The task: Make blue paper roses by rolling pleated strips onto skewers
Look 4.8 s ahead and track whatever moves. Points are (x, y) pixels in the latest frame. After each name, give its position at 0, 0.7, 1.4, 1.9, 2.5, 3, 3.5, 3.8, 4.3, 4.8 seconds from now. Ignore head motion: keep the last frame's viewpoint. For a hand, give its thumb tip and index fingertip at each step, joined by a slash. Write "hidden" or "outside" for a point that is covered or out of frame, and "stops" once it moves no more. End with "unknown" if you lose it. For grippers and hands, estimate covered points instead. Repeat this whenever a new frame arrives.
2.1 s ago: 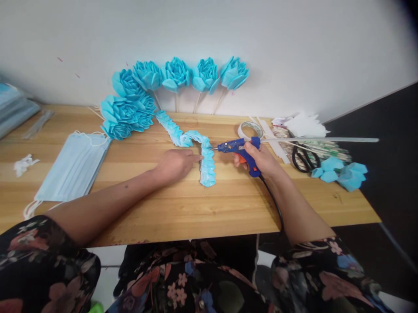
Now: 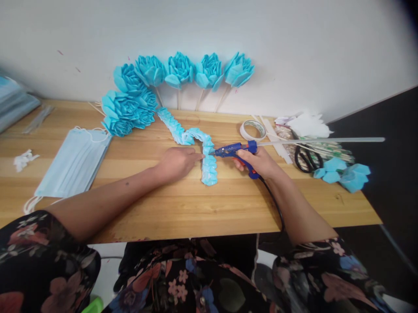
blue hot glue gun: (240, 151) (239, 153) (278, 107) (269, 87) outside (263, 99) (243, 127) (250, 126) (248, 137) (248, 136)
right hand: (234, 151)/(237, 162) (230, 157)/(237, 168) (307, 80)/(259, 121) (308, 44)/(260, 90) unknown

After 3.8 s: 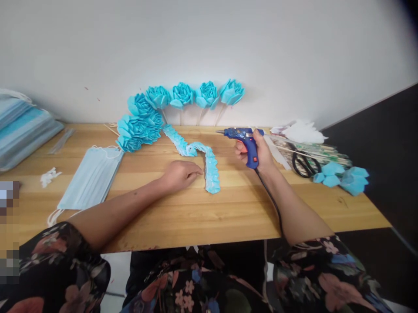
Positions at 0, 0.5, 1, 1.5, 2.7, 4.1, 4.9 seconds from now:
blue hot glue gun: (246, 138) (245, 148) (244, 147) (245, 147) hidden (257, 175) (257, 175)
left hand: (194, 172)/(201, 175) (195, 171)/(201, 174) (193, 167)/(202, 167) (194, 163)/(200, 160) (198, 165)/(199, 168) stops
right hand: (255, 120)/(241, 142) (253, 134)/(241, 150) stops

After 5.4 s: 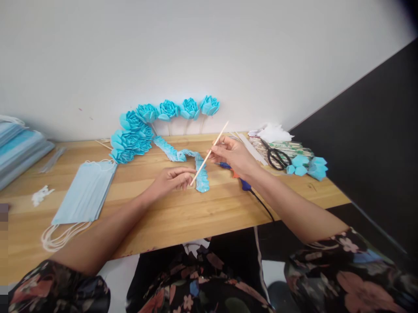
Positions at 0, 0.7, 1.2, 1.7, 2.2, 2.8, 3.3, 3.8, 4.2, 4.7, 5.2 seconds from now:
blue hot glue gun: (235, 172) (237, 168) (240, 170) (242, 161) stops
wooden skewer: (210, 153) (204, 153) (203, 150) (202, 162) (192, 183) (179, 175) (174, 179) (174, 181) (179, 186) stops
left hand: (192, 175)/(197, 174) (186, 171)/(188, 170) (187, 171)/(187, 169) (177, 173)/(178, 174) (163, 187)/(165, 186) (182, 177)/(184, 176) (177, 179)/(179, 180) (177, 182)/(180, 182) (180, 189)/(186, 187) (181, 192)/(187, 189) (182, 192)/(185, 190)
right hand: (209, 147)/(214, 146) (239, 176)/(236, 172) (243, 184)/(238, 179) (236, 166)/(232, 152) (225, 179)/(220, 174) (219, 179)/(215, 180) (212, 186)/(212, 189) stops

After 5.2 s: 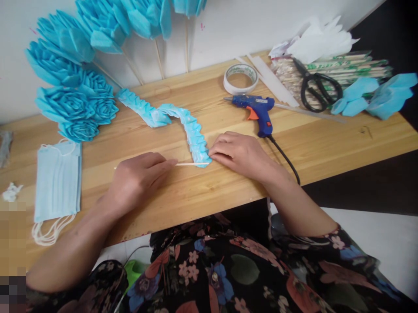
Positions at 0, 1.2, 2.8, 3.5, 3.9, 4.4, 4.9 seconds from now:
left hand: (167, 170)/(174, 165) (170, 167)/(173, 166) (169, 163)/(174, 161) stops
right hand: (211, 154)/(212, 159) (214, 152)/(210, 153) (216, 148)/(217, 153) stops

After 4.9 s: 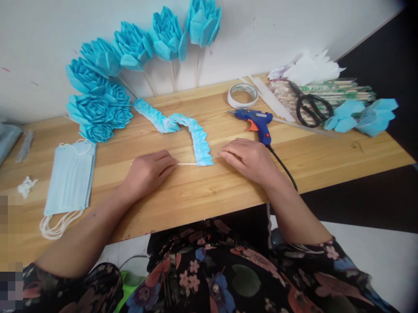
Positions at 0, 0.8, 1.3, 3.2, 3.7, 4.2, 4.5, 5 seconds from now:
pleated blue strip: (180, 119) (180, 119) (180, 119) (184, 144) (135, 84) (140, 89) (143, 94) (137, 108)
wooden skewer: (170, 164) (170, 164) (171, 167) hidden (138, 172) (139, 164) stops
right hand: (220, 153)/(220, 158) (212, 119)/(211, 129) (209, 118)/(199, 117) (144, 101)/(150, 103) outside/(108, 1) (116, 11)/(119, 16) (112, 18)/(117, 26) outside/(98, 8)

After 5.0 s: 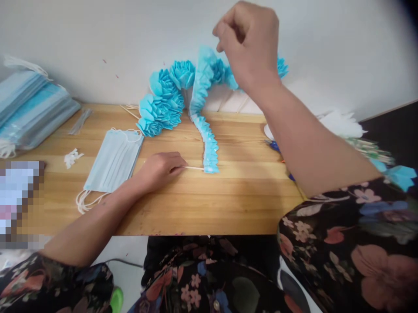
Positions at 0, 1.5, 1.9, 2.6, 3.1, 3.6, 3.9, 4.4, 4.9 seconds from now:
pleated blue strip: (197, 117) (195, 116) (190, 119) (190, 118) (189, 117) (189, 118) (194, 124) (204, 139) (204, 139)
right hand: (224, 35)/(213, 46) (220, 36)/(201, 34) (190, 45)/(178, 41) (187, 42)/(173, 34) (183, 36)/(168, 29) (181, 23)/(168, 25) (179, 4)/outside (233, 125)/(228, 123) (229, 142)/(226, 144)

